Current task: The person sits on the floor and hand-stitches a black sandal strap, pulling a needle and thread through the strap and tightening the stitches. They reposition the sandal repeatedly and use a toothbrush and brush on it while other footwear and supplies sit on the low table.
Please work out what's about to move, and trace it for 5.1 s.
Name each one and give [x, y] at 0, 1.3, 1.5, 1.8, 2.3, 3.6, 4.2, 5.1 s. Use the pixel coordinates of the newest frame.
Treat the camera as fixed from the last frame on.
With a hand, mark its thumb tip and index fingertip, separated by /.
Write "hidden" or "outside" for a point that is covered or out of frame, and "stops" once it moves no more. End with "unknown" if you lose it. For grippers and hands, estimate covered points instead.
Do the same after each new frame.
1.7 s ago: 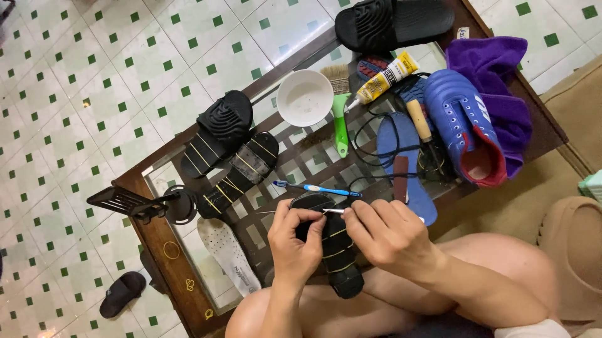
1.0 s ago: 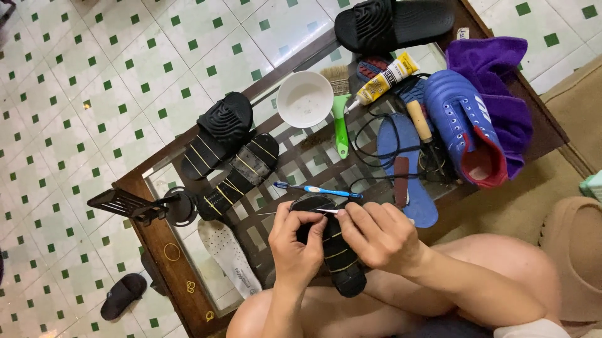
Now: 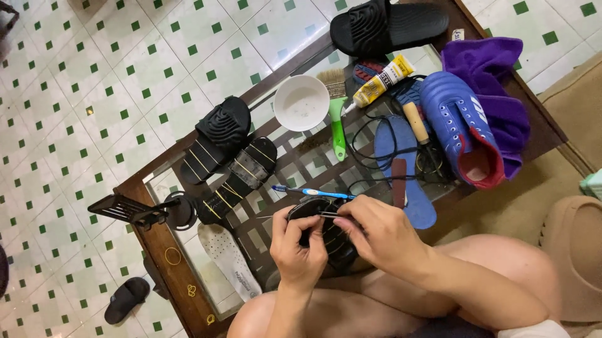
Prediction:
black sandal with yellow rubber bands: [333, 238] [334, 238] [336, 238] [346, 242] [356, 254] [357, 256] [352, 253] [360, 257]
metal tweezers: [333, 215] [333, 214] [332, 214] [342, 207] [349, 212] [350, 214] [348, 214] [362, 198]
black shoelace: [376, 148] [376, 148] [376, 148] [376, 148] [379, 151] [374, 155] [372, 156] [346, 194]
left hand: [319, 222]/[315, 219] [323, 221]/[317, 220] [323, 220]/[317, 221] [335, 224]/[329, 225] [333, 223]/[328, 225] [338, 225]/[333, 227] [338, 225]/[333, 227] [349, 231]/[345, 231]
right hand: [342, 222]/[343, 217] [342, 219]/[342, 212] [340, 216]/[343, 215] [350, 213]/[353, 209] [362, 219]/[360, 210] [361, 221]/[359, 210] [359, 221]/[360, 214] [375, 200]/[371, 195]

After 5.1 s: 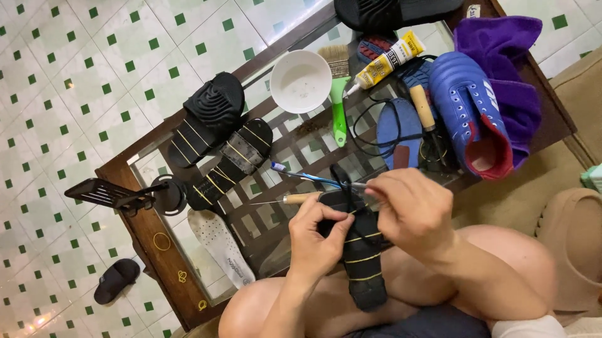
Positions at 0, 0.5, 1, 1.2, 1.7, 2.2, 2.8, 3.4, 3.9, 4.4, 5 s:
black sandal with yellow rubber bands: [358, 248] [353, 248] [350, 243] [349, 242] [354, 246] [318, 232] [304, 219] [279, 231] [240, 237] [312, 233] [333, 244]
metal tweezers: [363, 187] [356, 201] [349, 207] [346, 206] [351, 194] [374, 158] [352, 268] [360, 163] [360, 177] [359, 202] [342, 198]
black shoelace: [346, 183] [332, 177] [328, 175] [327, 176] [332, 175] [374, 180] [353, 179] [348, 217] [293, 280] [353, 241] [328, 163]
left hand: [348, 221]/[344, 221] [338, 216]/[332, 218] [334, 213]/[330, 217] [334, 214]/[329, 216] [343, 218]/[339, 218] [299, 208]/[291, 210] [278, 204]/[270, 211] [243, 221]/[233, 228] [189, 231]/[184, 241] [299, 199]/[287, 200] [329, 207]/[321, 206]
right hand: [377, 190]/[373, 184] [370, 208]/[368, 197] [360, 211]/[361, 204] [356, 210]/[359, 203] [364, 197]/[362, 195] [380, 160]/[384, 157] [355, 282]/[360, 272] [375, 165]/[363, 164] [401, 207]/[401, 206] [372, 214]/[371, 210] [355, 198]/[346, 192]

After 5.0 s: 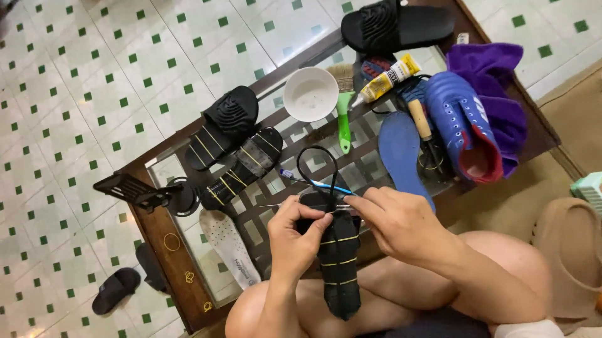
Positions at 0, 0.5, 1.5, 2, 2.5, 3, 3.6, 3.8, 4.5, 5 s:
black sandal with yellow rubber bands: [337, 253] [338, 253] [344, 253] [354, 266] [345, 259] [346, 253] [350, 255] [354, 262] [350, 259] [349, 257]
metal tweezers: [344, 208] [345, 215] [342, 211] [372, 170] [378, 182] [346, 214] [348, 204] [368, 187] [366, 199] [362, 195]
black shoelace: [329, 174] [329, 176] [335, 178] [358, 170] [344, 176] [338, 177] [337, 175] [348, 173] [342, 179] [330, 177]
left hand: [332, 217]/[324, 215] [326, 221]/[322, 223] [335, 227]/[332, 225] [350, 238]/[346, 238] [334, 226]/[330, 227] [334, 223]/[330, 224] [340, 227]/[336, 227] [349, 233]/[346, 234] [343, 229]/[337, 226] [349, 226]/[341, 227]
right hand: [357, 209]/[348, 202] [359, 218]/[358, 214] [356, 211]/[355, 211] [381, 176]/[381, 171] [391, 188]/[388, 178] [358, 218]/[361, 214] [362, 208]/[359, 202] [376, 190]/[373, 184] [360, 205]/[359, 200] [352, 202]/[353, 199]

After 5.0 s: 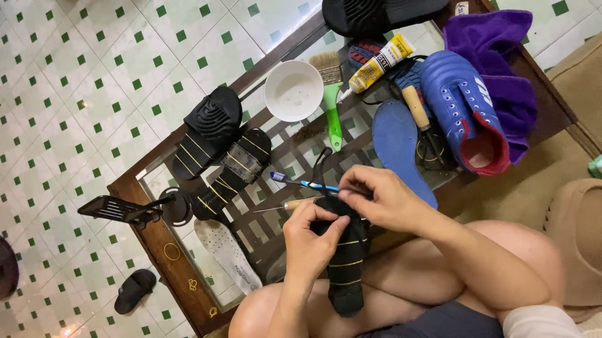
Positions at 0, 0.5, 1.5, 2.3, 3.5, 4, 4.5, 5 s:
black sandal with yellow rubber bands: [344, 253] [347, 256] [341, 251] [343, 250] [342, 251] [348, 266] [339, 261] [339, 259]
metal tweezers: [356, 191] [352, 192] [344, 203] [341, 201] [335, 200] [389, 141] [361, 187] [346, 199]
black shoelace: [323, 174] [332, 173] [328, 175] [320, 174] [320, 173] [372, 153] [359, 153] [354, 148]
left hand: [344, 222]/[335, 224] [345, 225]/[336, 220] [336, 220]/[325, 218] [338, 221]/[326, 221] [340, 221]/[330, 223] [358, 234]/[346, 237] [338, 229]/[324, 229] [337, 226]/[324, 229]
right hand: [346, 198]/[347, 195] [347, 205]/[348, 201] [355, 204]/[356, 199] [360, 206]/[352, 198] [347, 204]/[342, 194] [404, 148]/[397, 140] [385, 191]/[371, 177] [360, 203]/[353, 194]

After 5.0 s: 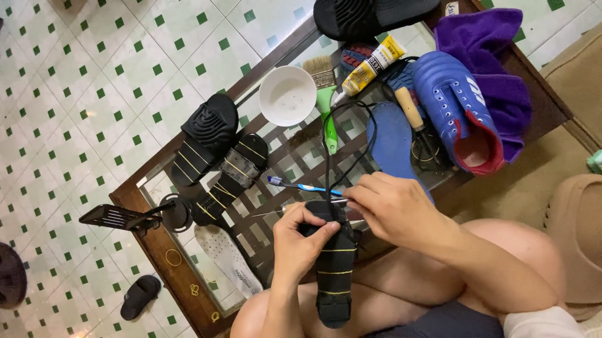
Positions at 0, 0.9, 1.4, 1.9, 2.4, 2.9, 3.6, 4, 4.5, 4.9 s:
black sandal with yellow rubber bands: [336, 260] [341, 268] [339, 271] [333, 263] [333, 262] [332, 256] [334, 255] [334, 261] [337, 265] [337, 274]
metal tweezers: [341, 201] [363, 158] [355, 177] [347, 196] [337, 211] [334, 208] [333, 204] [350, 199] [354, 187] [358, 175]
black shoelace: [348, 150] [362, 152] [401, 124] [379, 133] [377, 135] [378, 134] [378, 132] [378, 134] [387, 132] [398, 135]
left hand: [334, 228]/[321, 231] [352, 239]/[337, 241] [349, 244]/[337, 241] [331, 231]/[316, 233] [331, 228]/[317, 232] [329, 224]/[318, 228] [329, 222]/[319, 228] [329, 227]/[316, 231] [338, 234]/[324, 235] [345, 245]/[331, 244]
right hand: [355, 205]/[348, 196] [378, 163]/[370, 154] [451, 108]/[448, 92] [364, 200]/[353, 191] [352, 219]/[344, 208] [350, 214]/[344, 199] [345, 206]/[338, 199] [365, 205]/[358, 194] [355, 209]/[344, 197] [432, 107]/[425, 105]

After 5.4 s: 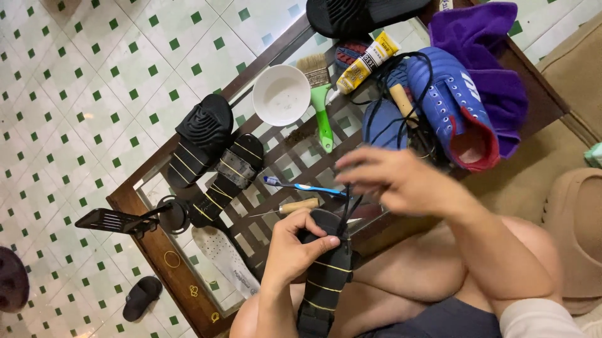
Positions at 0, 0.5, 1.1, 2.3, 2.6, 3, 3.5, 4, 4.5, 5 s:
black sandal with yellow rubber bands: [328, 272] [327, 270] [326, 257] [333, 251] [332, 251] [333, 248] [330, 249] [330, 247] [330, 250] [327, 240]
metal tweezers: [356, 159] [360, 144] [346, 198] [341, 204] [340, 207] [339, 205] [343, 198] [339, 204] [343, 196] [351, 218]
black shoelace: [395, 127] [381, 128] [391, 122] [391, 126] [390, 126] stops
left hand: [333, 243]/[319, 242] [327, 240]/[318, 239] [318, 222]/[310, 225] [317, 216]/[309, 221] [316, 216]/[306, 221] [318, 215]/[308, 222] [312, 216]/[301, 223] [315, 214]/[306, 223] [313, 217]/[303, 222] [309, 211]/[301, 220]
right hand: [381, 187]/[341, 182] [379, 143]/[374, 141] [335, 203]/[341, 204] [325, 214]/[327, 191] [332, 213]/[323, 195] [328, 210]/[318, 196] [330, 210]/[318, 199] [323, 210]/[315, 201] [332, 201]/[324, 200] [335, 222]/[338, 231]

